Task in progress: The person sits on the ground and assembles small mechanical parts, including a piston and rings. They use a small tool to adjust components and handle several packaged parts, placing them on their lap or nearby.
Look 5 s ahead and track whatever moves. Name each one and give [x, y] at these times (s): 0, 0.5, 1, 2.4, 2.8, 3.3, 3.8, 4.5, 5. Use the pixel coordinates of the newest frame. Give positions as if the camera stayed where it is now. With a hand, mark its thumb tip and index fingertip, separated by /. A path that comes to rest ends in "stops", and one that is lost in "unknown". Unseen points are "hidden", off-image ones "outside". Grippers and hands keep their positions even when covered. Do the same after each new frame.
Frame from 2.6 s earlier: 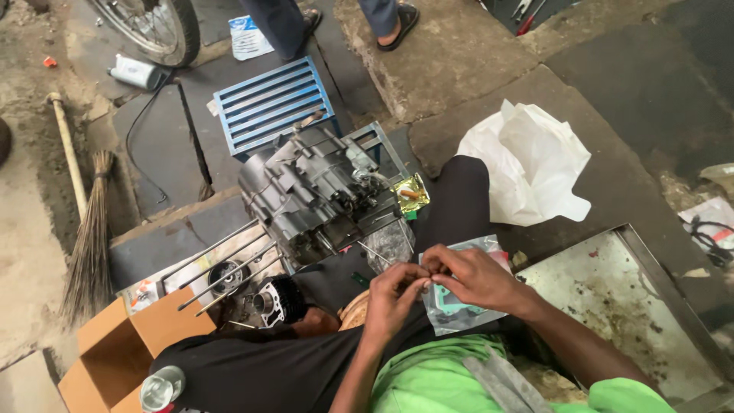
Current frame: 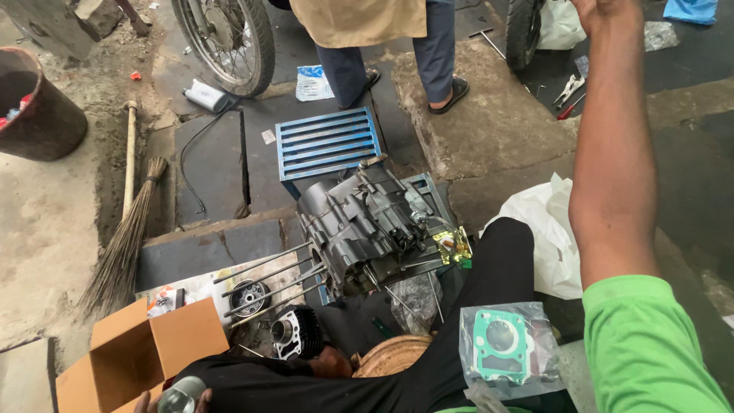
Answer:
silver piston: hidden [233, 332] [289, 241] [384, 205] [374, 219] [371, 221] [363, 211] [363, 219] [305, 235]

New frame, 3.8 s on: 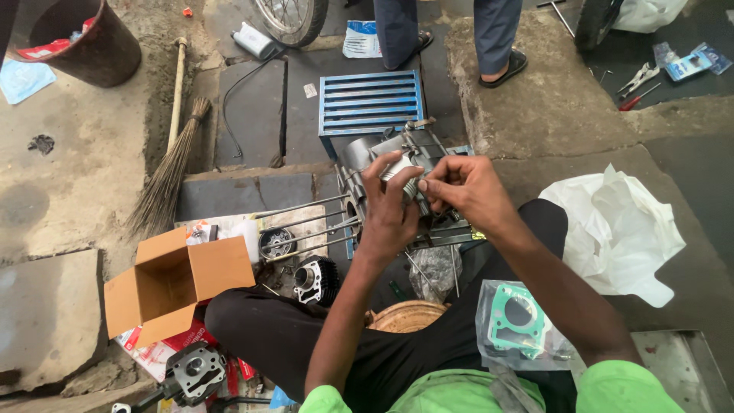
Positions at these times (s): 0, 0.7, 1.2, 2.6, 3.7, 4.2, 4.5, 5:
silver piston: [404, 177] [399, 185] [339, 192] [346, 217] [352, 231] [371, 246] stops
small thin screwdriver: hidden hidden hidden [401, 274] [405, 282] [418, 217] [404, 223] [394, 225]
left hand: [407, 198]/[417, 169] [398, 195]/[400, 170] [352, 196]/[345, 181] [340, 233]/[327, 212] [356, 247]/[340, 235] [387, 256]/[370, 239] [386, 250]/[366, 227] [384, 258]/[367, 231]
right hand: [424, 183]/[427, 186] [412, 209]/[412, 191] outside [427, 292]/[406, 273] [420, 279]/[402, 281] [414, 246]/[410, 237] [387, 247]/[389, 240] [380, 252]/[385, 243]

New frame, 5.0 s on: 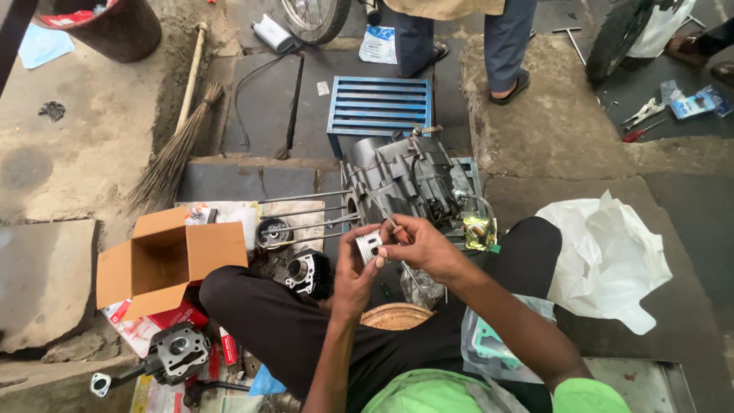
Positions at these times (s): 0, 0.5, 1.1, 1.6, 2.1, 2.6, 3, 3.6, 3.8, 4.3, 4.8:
silver piston: [370, 247] [362, 252] [357, 253] [363, 251] [377, 252] [380, 257] [381, 257] [371, 262] [376, 262] [375, 269] [327, 251]
small thin screwdriver: [396, 226] [388, 232] [377, 232] [402, 244] [415, 250] [418, 251] [412, 249] [423, 253] [420, 257] [412, 263] [379, 264]
left hand: [382, 258]/[368, 229] [369, 256]/[363, 237] [361, 255]/[358, 237] [370, 258]/[371, 238] [389, 261]/[385, 233] [391, 267]/[388, 236] [391, 267]/[387, 236] [384, 268]/[373, 241] [388, 270]/[376, 242] [386, 274]/[379, 251] [340, 256]/[323, 237]
right hand: [380, 251]/[385, 242] [372, 252]/[381, 246] [373, 246]/[372, 244] [428, 249]/[410, 234] [445, 252]/[416, 237] [453, 256]/[422, 236] [440, 246]/[427, 232] [456, 253]/[421, 236] [450, 268]/[406, 248] [423, 264]/[393, 254] [399, 282]/[376, 250]

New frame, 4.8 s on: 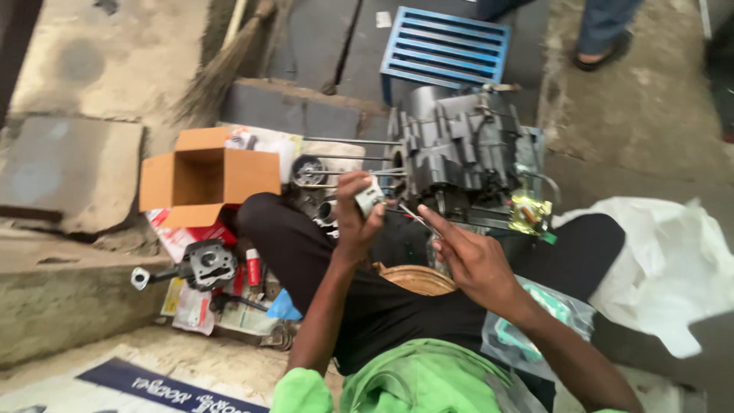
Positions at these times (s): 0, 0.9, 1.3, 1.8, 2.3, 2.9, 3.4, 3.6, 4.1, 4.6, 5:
silver piston: [369, 197] [386, 206] [389, 206] [390, 210] [399, 223] [386, 220] [386, 219] [386, 220] [386, 225] stops
small thin screwdriver: [422, 223] [411, 217] [414, 218] [424, 227] [437, 241] [411, 232] [408, 229] [428, 243] [423, 227] [427, 243] [415, 241]
left hand: [381, 205]/[368, 182] [401, 213]/[384, 192] [406, 217]/[389, 195] [404, 220]/[389, 197] [409, 231]/[396, 208] [402, 229]/[382, 206] [397, 225]/[381, 203] [397, 226]/[382, 205] [392, 228]/[382, 207] stops
right hand: [438, 245]/[422, 208] [444, 240]/[416, 212] [447, 242]/[417, 212] [440, 242]/[415, 216] [452, 259]/[430, 234] [440, 255]/[414, 224] [450, 263]/[412, 225] [448, 258]/[410, 229] [446, 242]/[407, 218] [452, 269]/[410, 229] [428, 250]/[409, 231]

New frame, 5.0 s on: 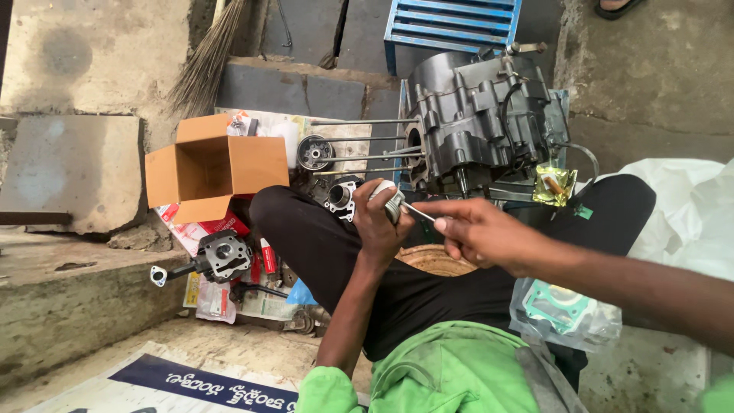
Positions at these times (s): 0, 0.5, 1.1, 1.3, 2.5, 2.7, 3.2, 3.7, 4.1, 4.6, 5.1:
silver piston: [391, 203] [390, 194] [395, 198] [399, 197] [400, 205] [401, 205] [402, 211] stops
left hand: [405, 203]/[392, 187] [400, 199]/[389, 180] [425, 195]/[398, 179] [427, 195]/[398, 177] [419, 210]/[409, 187] [420, 211]/[409, 187] [418, 217]/[411, 195] [423, 227]/[419, 202] [424, 219]/[419, 200] stops
right hand: [439, 225]/[418, 206] [465, 236]/[429, 197] [458, 240]/[428, 205] [457, 243]/[427, 207] [446, 228]/[424, 209] [444, 232]/[427, 212] [438, 227]/[426, 214] [453, 219]/[435, 209] [459, 227]/[429, 212] [459, 229]/[432, 214] [459, 233]/[429, 215]

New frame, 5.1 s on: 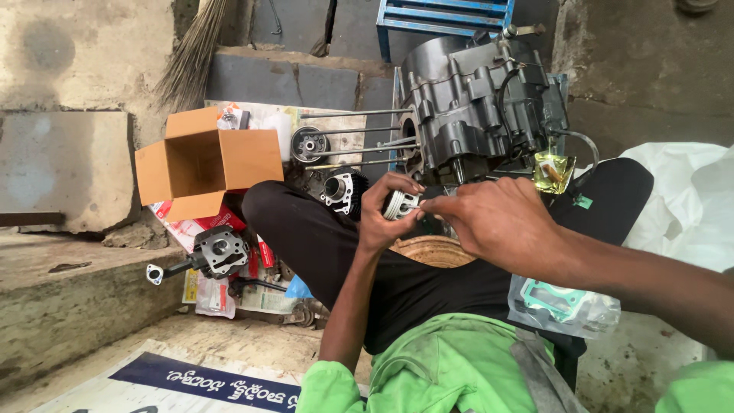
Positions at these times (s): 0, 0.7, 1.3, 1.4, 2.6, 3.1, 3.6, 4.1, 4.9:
silver piston: [401, 206] [396, 206] [432, 270] [430, 266] [430, 276] [414, 272] [425, 275] [437, 263] [435, 244]
small thin screwdriver: [429, 212] [428, 210] hidden hidden [453, 282] [437, 278] [456, 274] [487, 253] [461, 249]
left hand: [423, 211]/[413, 191] [417, 211]/[407, 198] [442, 260]/[445, 261] [439, 255]/[441, 255] [412, 245]/[438, 265] [404, 243]/[419, 259] [410, 245]/[431, 263] [404, 254]/[450, 259] [426, 281]/[461, 224]
right hand: [456, 222]/[426, 205] [450, 219]/[429, 209] [469, 286]/[462, 276] [465, 282]/[458, 272] [470, 298]/[458, 283] [451, 294]/[441, 278] [474, 295]/[466, 277] [500, 275]/[495, 259] [498, 285]/[476, 253]

